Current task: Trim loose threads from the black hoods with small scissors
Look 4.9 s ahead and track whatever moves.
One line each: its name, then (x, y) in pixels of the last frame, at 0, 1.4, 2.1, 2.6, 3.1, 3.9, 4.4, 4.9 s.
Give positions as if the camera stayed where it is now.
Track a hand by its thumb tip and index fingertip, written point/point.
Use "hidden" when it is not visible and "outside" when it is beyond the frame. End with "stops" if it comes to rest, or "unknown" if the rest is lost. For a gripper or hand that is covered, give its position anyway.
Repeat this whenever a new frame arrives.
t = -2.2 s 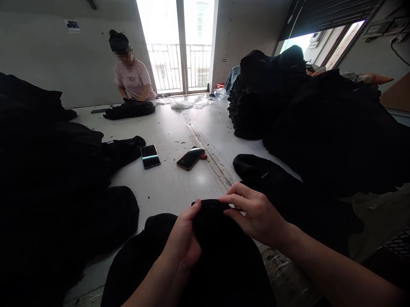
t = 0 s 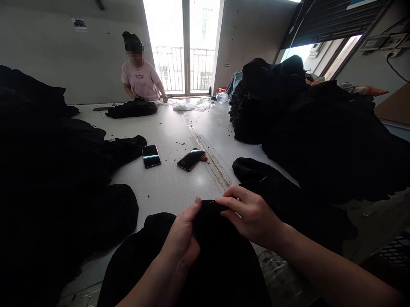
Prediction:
black hood: (206, 256) (206, 261) (203, 264) (202, 266) (192, 241) (191, 246) hidden hidden
left hand: (203, 198)/(211, 205) (204, 199)/(213, 207) (205, 200)/(213, 207) (204, 199)/(212, 205) (170, 189)/(173, 186) (138, 281)/(140, 280) unknown
right hand: (226, 207)/(215, 203) (227, 207)/(216, 206) (225, 210)/(213, 207) (220, 218)/(215, 209) (217, 185)/(218, 187) (252, 226)/(242, 226) (378, 299)/(371, 289) unknown

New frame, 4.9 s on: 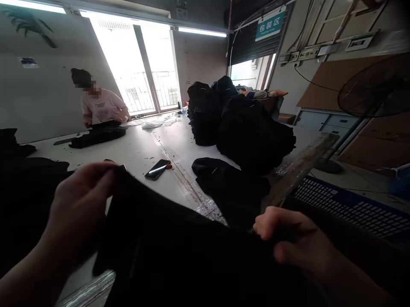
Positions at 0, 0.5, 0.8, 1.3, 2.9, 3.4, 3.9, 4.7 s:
black hood: (189, 256) (235, 192) (208, 173) stops
black hood: (73, 238) (73, 238) (73, 238) (63, 243) (166, 244) hidden hidden (155, 250)
black hood: hidden hidden hidden hidden (45, 295) outside outside outside
right hand: (268, 249)/(264, 236) (271, 166)/(268, 167) (229, 188)/(220, 184) (195, 203)/(188, 199) (170, 237)/(165, 229) unknown

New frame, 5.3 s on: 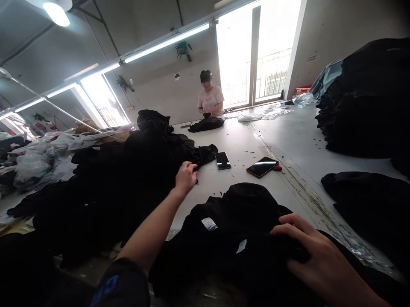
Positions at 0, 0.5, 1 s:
black hood: (224, 247) (211, 233) (207, 218)
black hood: (183, 166) (222, 181) (234, 192)
left hand: (197, 173)/(200, 169) (228, 194)/(238, 190) (187, 160)/(191, 161)
right hand: (291, 250)/(274, 238) (265, 230)/(247, 220) (261, 230)/(251, 227)

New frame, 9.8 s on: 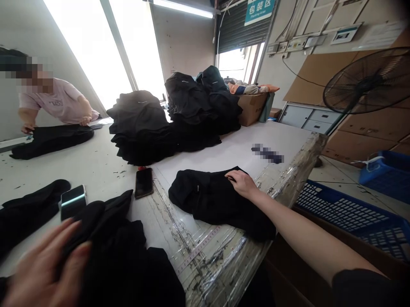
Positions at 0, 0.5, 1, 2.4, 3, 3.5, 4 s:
small thread scissors: hidden (233, 181) (238, 181) (175, 264) (181, 302) outside outside
black hood: (218, 200) (223, 195) (235, 189) (236, 206) stops
black hood: hidden (87, 252) (87, 252) hidden outside outside outside
right hand: (228, 179)/(223, 178) (236, 180)/(237, 174) (236, 179)/(238, 179) (158, 263)/(157, 243) outside outside outside

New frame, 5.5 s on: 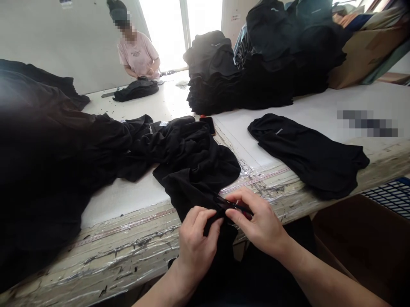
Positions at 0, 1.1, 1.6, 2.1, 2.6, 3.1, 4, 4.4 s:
small thread scissors: (238, 207) (221, 220) (250, 168) (250, 207) (233, 215) (247, 215) (257, 184) (244, 184)
black hood: (205, 209) (227, 212) (207, 200) (211, 215) (211, 216) (214, 218) (221, 220) (218, 218)
left hand: (218, 220)/(220, 215) (212, 224)/(214, 220) (194, 209)/(201, 212) (201, 216)/(206, 215) (217, 224)/(218, 219) (207, 220)/(212, 223) (227, 263)/(230, 242) (201, 213)/(199, 209)
right hand: (226, 210)/(224, 201) (213, 219)/(212, 221) (244, 166)/(237, 169) (245, 201)/(236, 204) (220, 216)/(222, 222) (239, 219)/(234, 211) (255, 190)/(256, 184) (234, 186)/(235, 182)

